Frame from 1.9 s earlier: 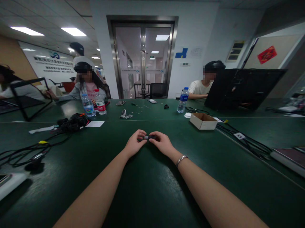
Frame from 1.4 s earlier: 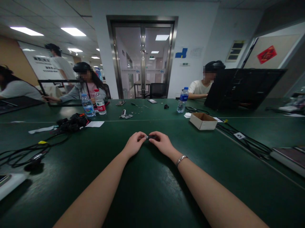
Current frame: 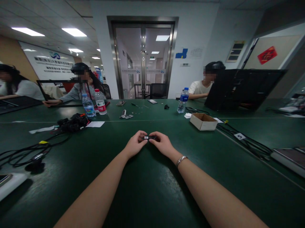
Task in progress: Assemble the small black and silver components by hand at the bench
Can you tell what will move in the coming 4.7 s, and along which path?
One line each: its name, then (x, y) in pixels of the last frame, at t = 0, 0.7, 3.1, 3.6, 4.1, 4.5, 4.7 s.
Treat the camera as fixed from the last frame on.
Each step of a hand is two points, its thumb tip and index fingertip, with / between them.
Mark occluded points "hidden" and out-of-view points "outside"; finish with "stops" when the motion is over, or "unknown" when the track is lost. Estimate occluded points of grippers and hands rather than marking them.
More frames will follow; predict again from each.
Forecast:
small silver component: (146, 137) (146, 138) hidden hidden (123, 138) stops
left hand: (147, 139)/(147, 136) (146, 135)/(145, 143) (53, 156)/(58, 158) (109, 141)/(107, 141) (122, 139)/(121, 137) stops
right hand: (150, 140)/(149, 137) (150, 141)/(148, 137) (255, 153)/(255, 158) (257, 155)/(256, 157) unknown

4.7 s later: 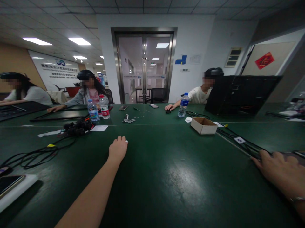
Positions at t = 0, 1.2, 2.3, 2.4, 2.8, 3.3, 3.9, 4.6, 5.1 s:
small silver component: (127, 142) (148, 134) (146, 136) (147, 136) (148, 136) stops
left hand: (127, 143)/(125, 141) (148, 133)/(149, 134) (146, 133)/(144, 134) (147, 133)/(144, 133) (148, 134)/(146, 133) (148, 134)/(146, 134) (149, 135)/(146, 134) (149, 134)/(147, 134) (151, 136)/(149, 134)

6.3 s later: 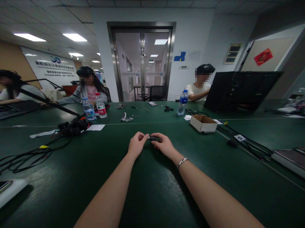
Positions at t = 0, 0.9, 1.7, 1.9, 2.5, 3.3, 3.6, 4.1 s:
left hand: (148, 136)/(146, 139) (148, 138)/(147, 136) (148, 138)/(148, 135) (148, 137)/(148, 133) (148, 138)/(148, 135) (148, 136)/(145, 140) (146, 134)/(144, 142) (146, 134)/(144, 144)

